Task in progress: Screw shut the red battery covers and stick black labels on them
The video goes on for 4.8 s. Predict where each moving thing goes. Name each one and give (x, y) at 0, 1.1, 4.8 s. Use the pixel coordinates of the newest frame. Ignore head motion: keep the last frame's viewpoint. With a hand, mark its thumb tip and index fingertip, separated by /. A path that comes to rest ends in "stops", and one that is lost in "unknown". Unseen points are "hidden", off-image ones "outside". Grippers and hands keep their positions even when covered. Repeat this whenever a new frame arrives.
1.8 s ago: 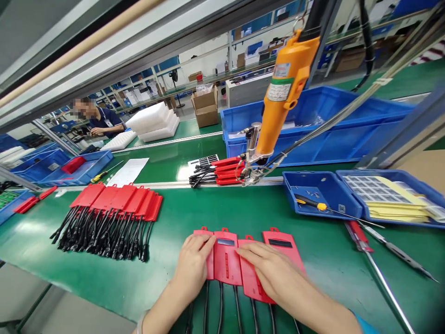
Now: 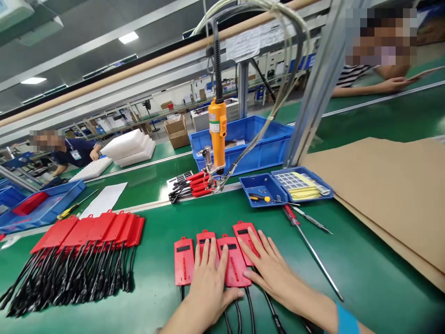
red battery cover with cables: (232, 262) (293, 282) hidden
brown cardboard sheet: (389, 190) (389, 190) (425, 241)
left hand: (243, 297)/(227, 248) (289, 306)/(286, 267) outside

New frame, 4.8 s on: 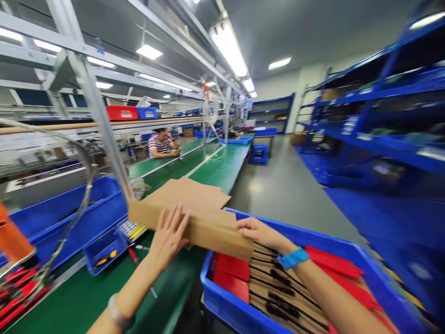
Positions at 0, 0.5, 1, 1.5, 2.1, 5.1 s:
brown cardboard sheet: (191, 225) (203, 250) (213, 258) (328, 265) (277, 276) (288, 270)
right hand: (237, 232)/(235, 238) (233, 299)/(238, 294) (229, 293)/(235, 287) (301, 191)/(309, 196) (283, 238)/(286, 236) (201, 239)/(203, 244)

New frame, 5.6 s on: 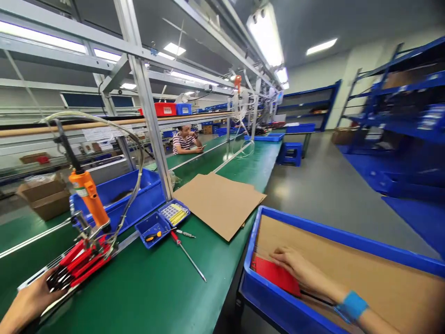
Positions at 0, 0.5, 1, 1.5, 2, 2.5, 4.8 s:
red battery cover with cables: hidden hidden (102, 328) (120, 315) (118, 319) (120, 314) (120, 314)
red battery cover with cables: hidden hidden (138, 290) (150, 286) (148, 289) (170, 268) (150, 283)

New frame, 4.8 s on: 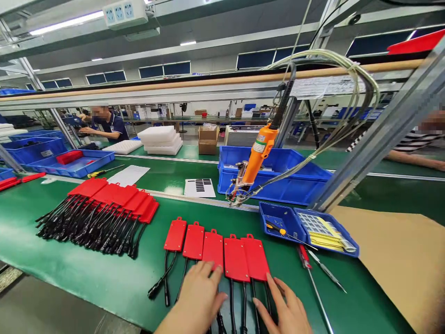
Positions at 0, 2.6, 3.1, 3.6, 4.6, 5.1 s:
red battery cover with cables: (175, 235) (183, 243) (181, 241) (175, 252) stops
red battery cover with cables: (194, 241) (194, 241) (199, 244) (193, 257) stops
red battery cover with cables: (213, 251) (214, 265) stops
red battery cover with cables: (236, 259) (236, 259) (237, 252) (236, 269) stops
red battery cover with cables: (256, 258) hidden (258, 256) (259, 275) (258, 271) (257, 269)
left hand: (221, 295)/(221, 267) (175, 248)/(174, 230) (200, 289)/(204, 249) (184, 284)/(187, 254) (162, 268)/(183, 260) (172, 275)/(197, 267)

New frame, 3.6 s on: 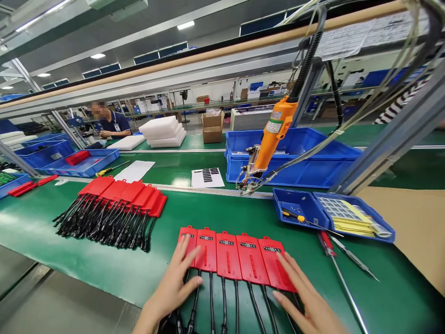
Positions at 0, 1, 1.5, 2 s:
left hand: (198, 276)/(199, 247) (175, 261)/(195, 253) (185, 267)/(210, 259) (188, 256)/(200, 261)

